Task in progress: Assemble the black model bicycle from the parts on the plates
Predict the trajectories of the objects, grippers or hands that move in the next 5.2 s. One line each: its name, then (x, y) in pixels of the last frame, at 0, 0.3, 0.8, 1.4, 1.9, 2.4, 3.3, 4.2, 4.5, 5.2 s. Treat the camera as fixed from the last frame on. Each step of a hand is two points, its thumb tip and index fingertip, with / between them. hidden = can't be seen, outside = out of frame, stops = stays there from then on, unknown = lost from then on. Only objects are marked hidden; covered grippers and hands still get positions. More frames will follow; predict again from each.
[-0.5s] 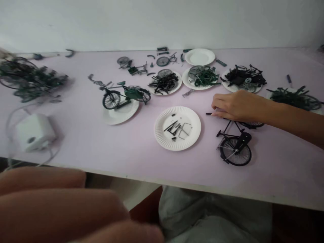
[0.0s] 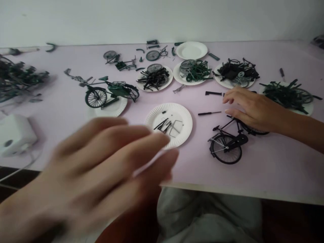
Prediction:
black model bicycle: (235, 137) (236, 136) (246, 157) (252, 158) (242, 143) stops
silver model handlebar: (179, 89) (179, 89) (179, 89) (181, 93) (217, 104) (253, 128) (248, 128) (233, 131) (232, 133) (235, 130)
left hand: (140, 184)/(159, 174) (165, 119)/(166, 114) (183, 101)/(181, 102) (178, 93)/(184, 93) (213, 102)/(218, 101) (192, 106)/(181, 109) (193, 108)/(194, 111) (226, 132)/(221, 126) (227, 133)/(219, 127) (223, 129)/(229, 130)
right hand: (226, 111)/(224, 106) (230, 117)/(236, 117) (233, 127)/(234, 130) (241, 136)/(238, 130) (243, 123)/(244, 107) (246, 131)/(247, 129) (245, 132)/(242, 128) (236, 135)/(239, 134) (235, 136)/(238, 136) (238, 135)/(240, 135)

